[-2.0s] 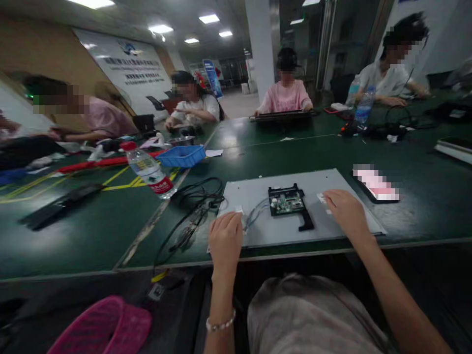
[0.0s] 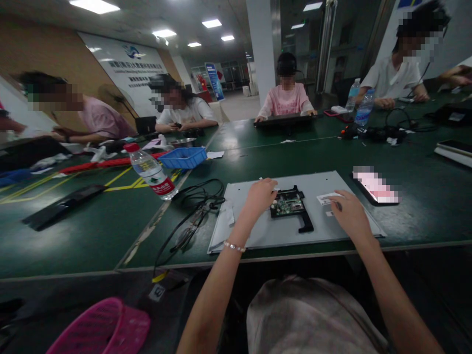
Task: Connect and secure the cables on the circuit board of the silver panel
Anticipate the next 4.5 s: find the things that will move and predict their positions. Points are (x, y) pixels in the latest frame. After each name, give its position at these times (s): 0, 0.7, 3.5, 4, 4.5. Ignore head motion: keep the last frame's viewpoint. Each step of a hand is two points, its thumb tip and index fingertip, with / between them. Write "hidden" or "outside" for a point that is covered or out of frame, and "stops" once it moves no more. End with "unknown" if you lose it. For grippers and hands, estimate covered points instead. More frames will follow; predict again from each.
left hand: (276, 192)/(278, 187) (275, 179)/(274, 182) (281, 218)/(275, 186) stops

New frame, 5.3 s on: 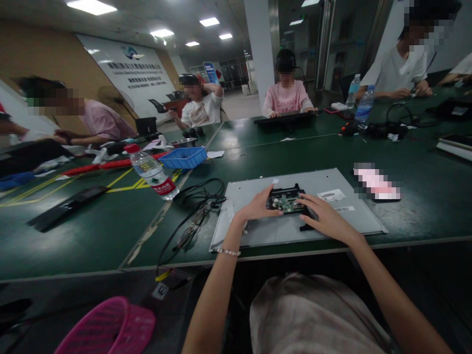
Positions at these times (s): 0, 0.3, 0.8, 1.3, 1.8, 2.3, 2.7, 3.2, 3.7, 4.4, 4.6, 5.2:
small white tape piece: hidden hidden hidden hidden hidden hidden hidden hidden hidden (339, 193) (338, 194) (309, 201)
left hand: (283, 215)/(275, 184) (276, 187)/(278, 179) (272, 181)/(276, 180) (274, 179)/(275, 179) (276, 187)/(278, 189) (276, 186)/(276, 191) (275, 186)/(277, 189) (277, 187)/(277, 189) (276, 182)/(277, 185) (277, 186)/(279, 189) (278, 187)/(279, 190) (288, 192)/(297, 193)

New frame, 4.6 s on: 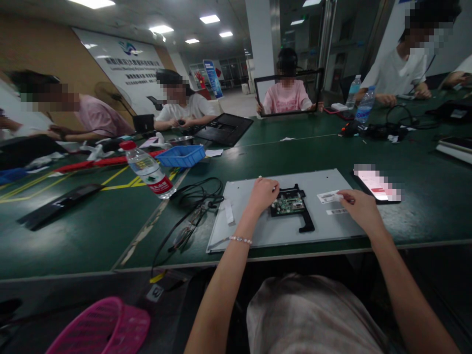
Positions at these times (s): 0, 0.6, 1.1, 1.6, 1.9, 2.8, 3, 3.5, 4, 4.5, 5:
long white tape strip: (229, 211) (229, 211) (229, 211) (229, 211) (231, 216) (243, 212) (245, 213) (249, 216) stops
small white tape piece: (339, 196) (309, 202) stops
left hand: (277, 187)/(278, 191) (287, 193)/(296, 193) (293, 203)/(307, 205) (276, 203)/(288, 195) (236, 221)/(242, 208) (250, 224)/(256, 216) (254, 227)/(258, 217) (246, 222)/(247, 211) (251, 224)/(253, 215) (253, 222)/(249, 211) (253, 220)/(249, 208)
right hand: (341, 199)/(336, 194) (315, 201)/(309, 197) (311, 204)/(306, 201) (316, 205)/(311, 204) (321, 201)/(316, 199) (311, 204)/(304, 201) (281, 221)/(271, 220) (262, 233)/(251, 224) (261, 236)/(252, 231) (262, 250)/(255, 230) (301, 218)/(291, 212)

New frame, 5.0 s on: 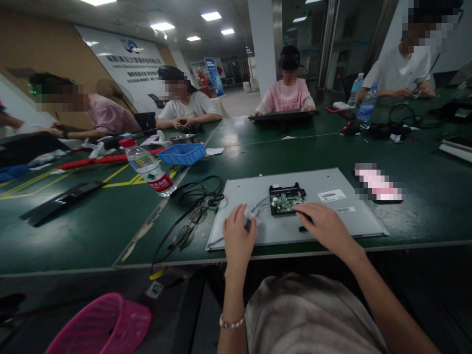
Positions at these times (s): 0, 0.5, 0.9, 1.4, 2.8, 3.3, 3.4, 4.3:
long white tape strip: (251, 215) (249, 213) (242, 199) (242, 204) stops
small white tape piece: (277, 187) (277, 187) (277, 187) (277, 187) hidden (309, 180) stops
left hand: (253, 219)/(249, 206) (257, 228)/(261, 223) (242, 207)/(248, 204) (243, 214)/(245, 210) (285, 218)/(284, 201) stops
right hand: (301, 217)/(291, 211) (312, 210)/(309, 199) (314, 210)/(308, 200) (310, 207)/(304, 205) (272, 189)/(271, 180) (312, 180)/(310, 183) (314, 184)/(310, 184) (312, 191)/(304, 184)

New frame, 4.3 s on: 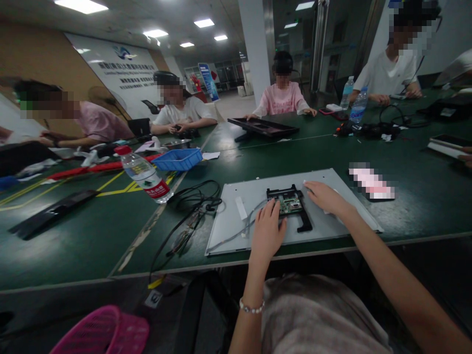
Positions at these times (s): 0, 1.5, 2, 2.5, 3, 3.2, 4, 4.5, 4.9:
small white tape piece: hidden hidden hidden hidden (324, 194) (324, 195) (306, 204) stops
small white tape piece: (305, 183) (275, 188) stops
right hand: (309, 192)/(301, 186) (281, 197)/(271, 189) (284, 192)/(273, 183) (333, 193)/(327, 186) (326, 196)/(321, 192) (326, 196)/(321, 194) (311, 202)/(307, 202) (311, 206)/(306, 204) (314, 208)/(307, 205)

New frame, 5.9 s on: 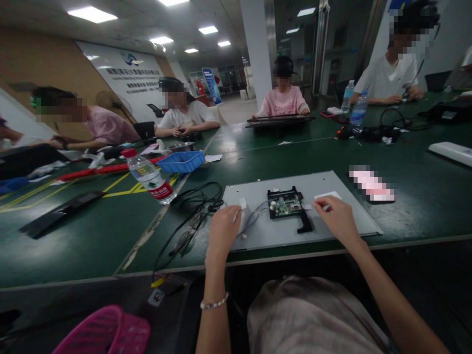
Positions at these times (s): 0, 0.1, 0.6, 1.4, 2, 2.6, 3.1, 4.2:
long white tape strip: (243, 206) (248, 209) (248, 216) (250, 218) (249, 216) (252, 220) (248, 215) (242, 207)
small white tape piece: (308, 206) (308, 206) (308, 206) (308, 206) (308, 206) (308, 206) (307, 207) (319, 200)
left hand: (240, 213)/(244, 212) (243, 217)/(246, 216) (254, 233)/(259, 232) (250, 234)/(255, 227) (253, 223)/(255, 218) (254, 223)/(254, 217) (261, 233)/(264, 227) (249, 214)/(249, 216)
right hand: (316, 205)/(314, 207) (312, 206)/(308, 207) (269, 228)/(255, 222) (264, 233)/(259, 234) (260, 256)/(257, 235) (278, 249)/(267, 233) (310, 210)/(305, 204) (326, 207)/(318, 201)

